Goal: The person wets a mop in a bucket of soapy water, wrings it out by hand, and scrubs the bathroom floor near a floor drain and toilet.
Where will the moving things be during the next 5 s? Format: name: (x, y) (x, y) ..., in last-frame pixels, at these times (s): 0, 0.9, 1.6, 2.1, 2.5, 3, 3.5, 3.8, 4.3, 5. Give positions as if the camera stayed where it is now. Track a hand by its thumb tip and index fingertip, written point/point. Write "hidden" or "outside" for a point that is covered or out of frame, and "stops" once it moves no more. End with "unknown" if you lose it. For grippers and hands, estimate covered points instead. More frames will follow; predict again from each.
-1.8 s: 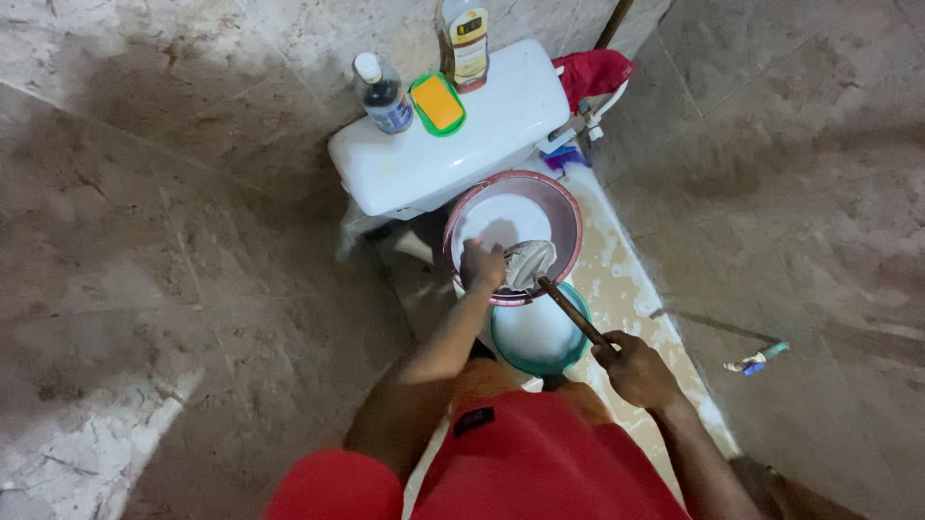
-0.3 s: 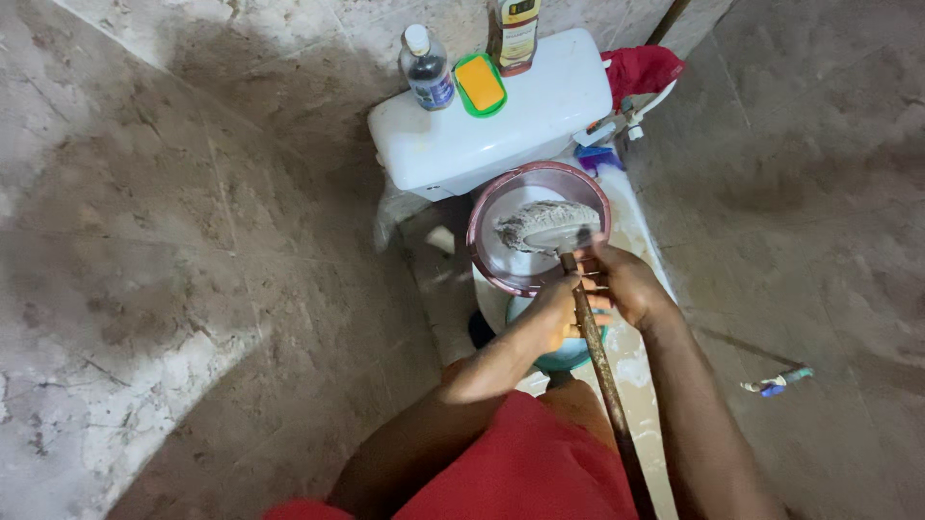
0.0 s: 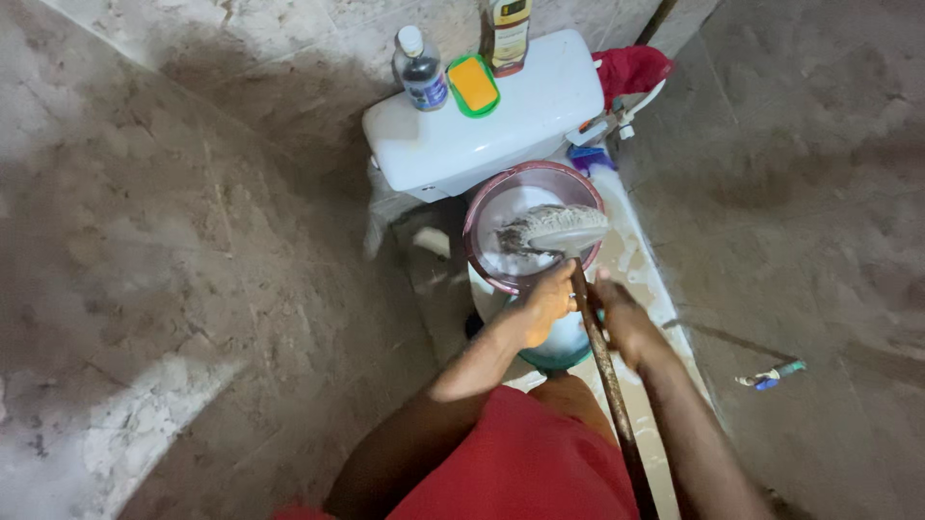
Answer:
string mop with wooden handle: (574, 266) (613, 270) (592, 317) (588, 314) (591, 323) (603, 324) (614, 369) (587, 367) (571, 358) (571, 350)
left hand: (573, 265)/(595, 283) (532, 241)/(585, 270) (583, 248)/(596, 255) (566, 255)/(579, 262) (582, 278)/(577, 283) (588, 229)/(592, 261) (569, 238)/(608, 249) (575, 238)/(587, 256) (580, 263)/(571, 270) (578, 268)/(585, 264)
right hand: (603, 271)/(585, 286) (631, 322)/(603, 341) (653, 295)/(609, 303) (590, 280)/(573, 282) (625, 275)/(575, 277) (641, 276)/(608, 255) (640, 318)/(600, 300) (620, 309)/(576, 304) (576, 304)/(552, 316) (603, 267)/(550, 281)

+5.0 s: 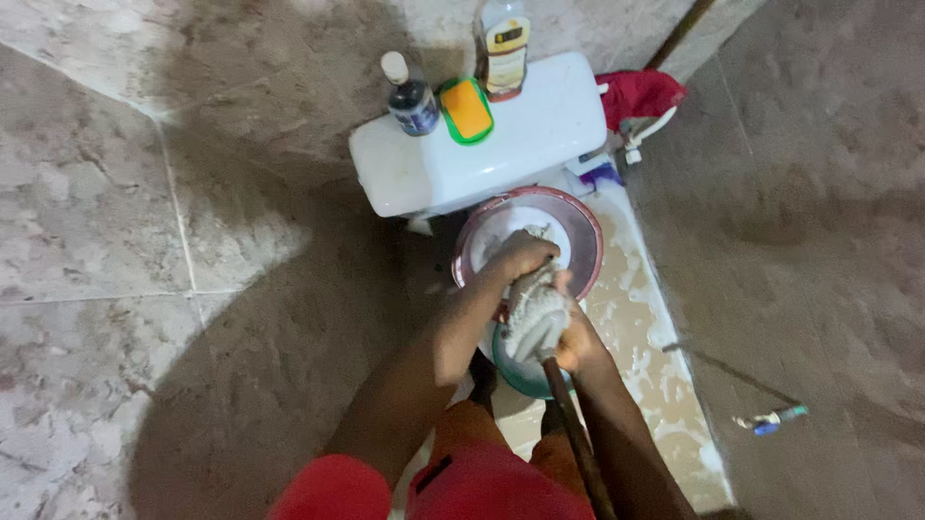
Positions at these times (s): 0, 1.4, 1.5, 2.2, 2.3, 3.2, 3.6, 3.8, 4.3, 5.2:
string mop with wooden handle: (546, 352) (538, 374) (538, 370) (522, 355) (521, 356) (542, 398) (527, 434) (517, 419) (527, 371) (514, 328)
left hand: (552, 261)/(560, 256) (565, 239)/(567, 262) (566, 247)/(561, 258) (556, 246)/(534, 251) (555, 245)/(532, 251) (529, 273)/(565, 259) (544, 315)/(558, 300) (539, 310)/(546, 295) (560, 273)/(560, 264) (541, 249)/(541, 236)
right hand: (567, 270)/(512, 290) (536, 304)/(517, 311) (536, 301)/(518, 307) (505, 295)/(517, 323) (505, 295)/(519, 323) (606, 319)/(513, 312) (531, 349)/(486, 348) (507, 339)/(480, 335) (522, 297)/(502, 297) (504, 281)/(489, 281)

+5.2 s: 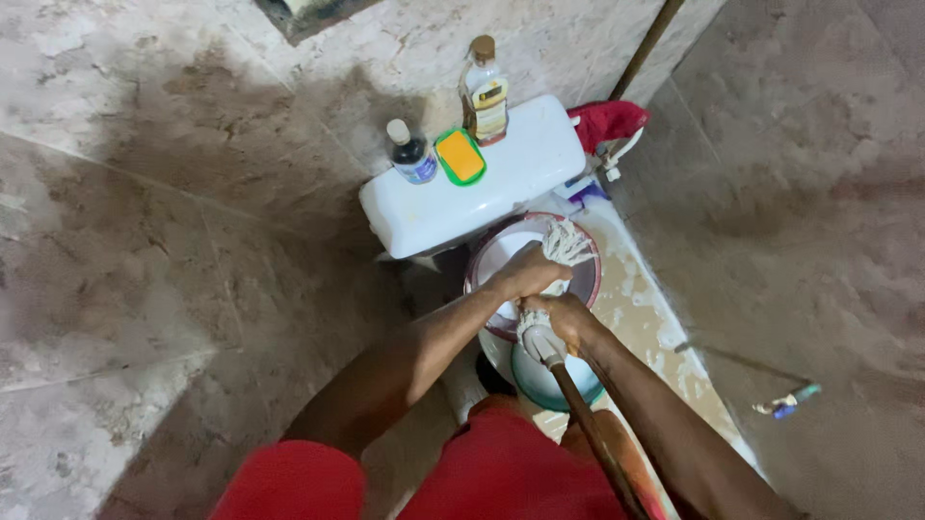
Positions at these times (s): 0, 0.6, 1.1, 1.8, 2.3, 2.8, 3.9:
string mop with wooden handle: (549, 355) (560, 366) (555, 393) (558, 396) (548, 373) (554, 325) (585, 264)
left hand: (569, 275)/(568, 263) (578, 269)/(576, 273) (500, 218)/(578, 254) (546, 245)/(544, 275) (543, 259)/(536, 266) (547, 204)/(551, 224) (540, 173)/(556, 189)
right hand: (536, 309)/(520, 310) (585, 283)/(543, 288) (538, 294)/(507, 308) (545, 319)/(528, 335) (523, 311)/(531, 324) (526, 256)/(544, 270) (583, 172)/(554, 200)

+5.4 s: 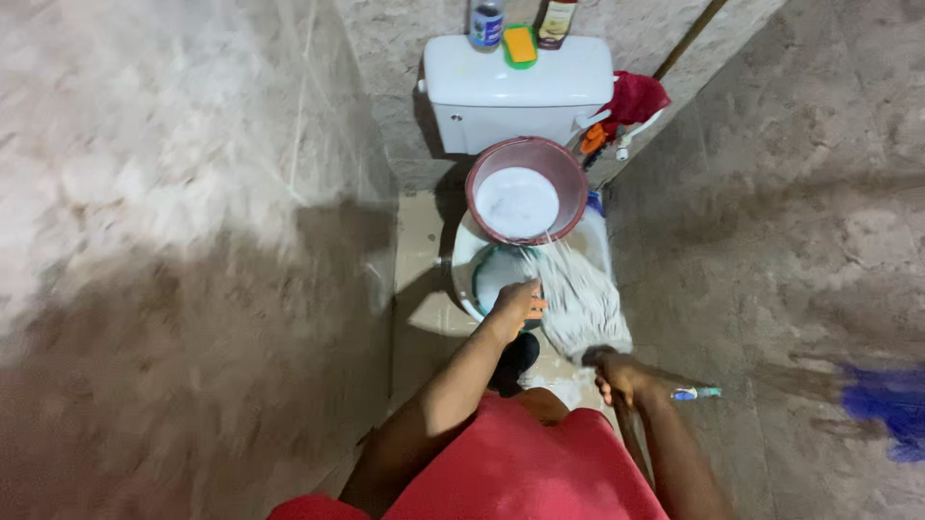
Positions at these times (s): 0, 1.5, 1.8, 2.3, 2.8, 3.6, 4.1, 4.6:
string mop with wooden handle: (596, 352) (558, 459) (508, 419) (455, 419) (447, 403) (461, 444) (443, 498) outside
left hand: (536, 281)/(539, 290) (481, 457)/(489, 457) (443, 482)/(475, 475) (425, 517)/(445, 508) outside outside outside outside
right hand: (595, 359)/(590, 370) (581, 517)/(582, 519) (553, 507)/(556, 491) outside outside/(518, 514) outside outside outside

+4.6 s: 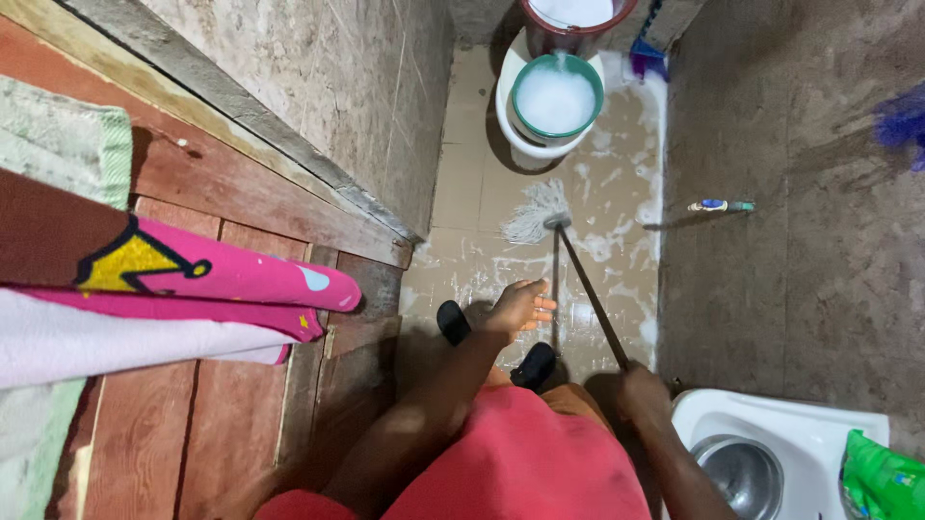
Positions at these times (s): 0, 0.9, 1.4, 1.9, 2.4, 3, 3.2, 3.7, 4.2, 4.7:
string mop with wooden handle: (561, 231) (487, 251) (500, 251) (564, 219) (549, 219) (436, 192) (427, 152) (463, 160) (481, 166) (464, 220)
left hand: (543, 282)/(544, 287) (516, 303)/(522, 310) (539, 302)/(544, 307) (534, 289)/(538, 296) (525, 283)/(531, 290) (463, 235)/(472, 248) (448, 225)/(458, 234) (464, 225)/(473, 236) (444, 245)/(454, 256) (507, 277)/(512, 286)
right hand: (624, 375)/(626, 371) (557, 363)/(559, 361) (639, 370)/(636, 362) (632, 342)/(638, 343) (611, 373)/(618, 376) (517, 305)/(520, 327) (506, 268)/(498, 272) (572, 322)/(557, 332) (531, 294)/(541, 288) (578, 344)/(576, 337)

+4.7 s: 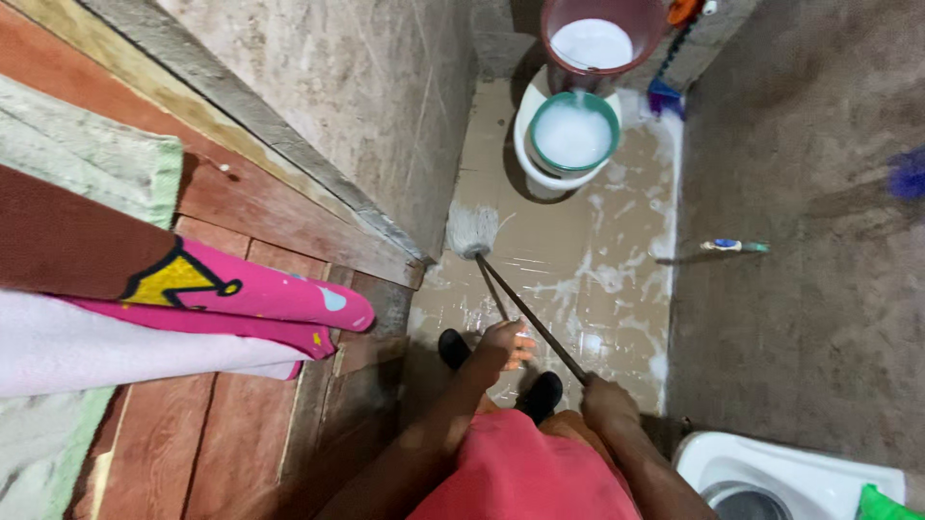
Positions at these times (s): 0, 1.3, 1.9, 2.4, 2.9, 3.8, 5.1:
string mop with wooden handle: (481, 260) (506, 276) (458, 175) (475, 149) (481, 25) (457, 47) (476, 50)
left hand: (520, 321)/(525, 329) (530, 309)/(535, 318) (460, 241)/(470, 253) (467, 156)/(479, 172) outside/(466, 22) (449, 36)/(459, 55) (447, 23)/(459, 46)
right hand: (589, 395)/(588, 387) (589, 422)/(595, 417) (524, 299)/(529, 295) (514, 273)/(503, 276) (478, 88)/(472, 85) (497, 138)/(503, 155) (459, 157)/(462, 157)

